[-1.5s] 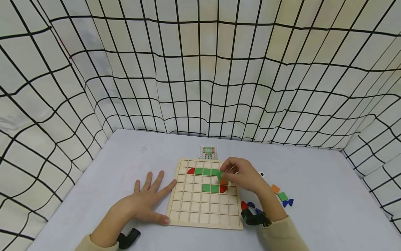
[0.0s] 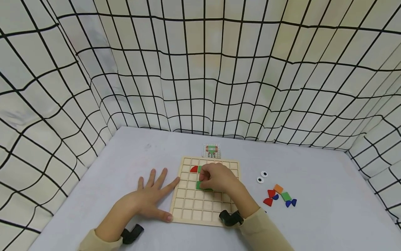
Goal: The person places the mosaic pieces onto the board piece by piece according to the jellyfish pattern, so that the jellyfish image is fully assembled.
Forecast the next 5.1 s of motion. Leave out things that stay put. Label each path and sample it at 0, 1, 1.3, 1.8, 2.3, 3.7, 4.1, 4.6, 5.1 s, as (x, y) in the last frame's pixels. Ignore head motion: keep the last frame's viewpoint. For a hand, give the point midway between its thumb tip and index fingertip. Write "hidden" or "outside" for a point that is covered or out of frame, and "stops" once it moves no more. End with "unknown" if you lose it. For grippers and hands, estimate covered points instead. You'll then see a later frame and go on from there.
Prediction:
red quarter-circle tile: (247, 205) (247, 205) (247, 205) (247, 205) (248, 204) (239, 179) (230, 178) (211, 176) (193, 181)
right hand: (194, 183) (224, 178) (241, 178) (239, 193) (240, 204) (230, 177) (222, 175) (204, 174) (188, 179)

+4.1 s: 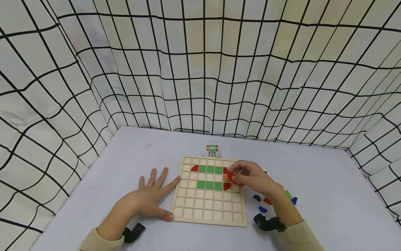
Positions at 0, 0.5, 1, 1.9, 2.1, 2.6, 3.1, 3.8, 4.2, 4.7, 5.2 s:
red quarter-circle tile: (231, 176) (212, 175) (194, 180) (192, 182) stops
orange square tile: (279, 187) (279, 187) (279, 187) (279, 187) (279, 187) (279, 187) (279, 187) (278, 187) (278, 187) (275, 187) (267, 179)
right hand: (222, 174) (205, 173) (189, 178) (187, 182) (188, 181) (215, 169) (250, 163) (266, 183) (268, 187) (265, 187) (255, 178)

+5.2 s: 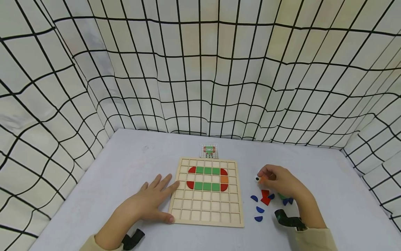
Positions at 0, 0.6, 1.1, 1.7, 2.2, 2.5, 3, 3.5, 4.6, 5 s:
orange square tile: (263, 179) (251, 178) (240, 177) (215, 174) (204, 172) (196, 173) (190, 177) stops
right hand: (251, 179) (241, 176) (229, 175) (205, 173) (194, 171) (187, 172) (182, 175) (182, 176) (205, 169) (221, 165)

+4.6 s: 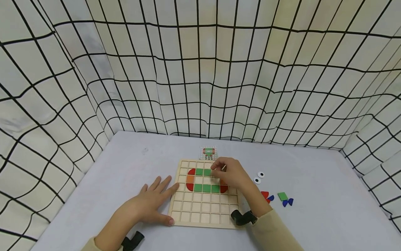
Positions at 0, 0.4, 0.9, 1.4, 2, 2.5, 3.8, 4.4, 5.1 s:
round white eye piece: (261, 174) (261, 174) (261, 174) (261, 174) (261, 174) (261, 174) (247, 170) (231, 174) (222, 174)
right hand: (204, 171) (221, 167) (247, 158) (255, 161) (251, 171) (251, 174) (238, 167) (223, 171) (214, 171)

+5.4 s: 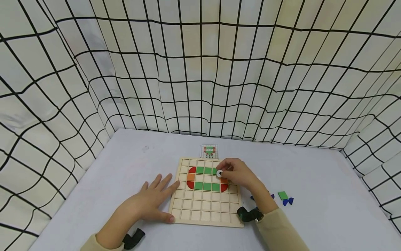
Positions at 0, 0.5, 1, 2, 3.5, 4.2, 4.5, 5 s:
round white eye piece: (258, 180) (258, 180) (258, 180) (258, 180) (258, 180) (258, 179) (250, 177) (241, 174)
right hand: (212, 172) (208, 174) (208, 176) (228, 167) (246, 179) (247, 178) (240, 175) (232, 172)

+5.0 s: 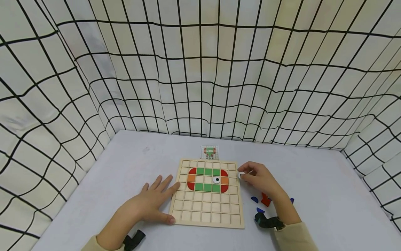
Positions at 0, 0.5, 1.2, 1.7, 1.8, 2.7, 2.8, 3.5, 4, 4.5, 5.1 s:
round white eye piece: (241, 175) (224, 172) (210, 171) (202, 175) (201, 176) stops
right hand: (232, 173) (216, 169) (201, 169) (194, 173) (193, 174) (197, 171) (201, 170) (238, 172) (254, 175) (266, 177) (271, 182)

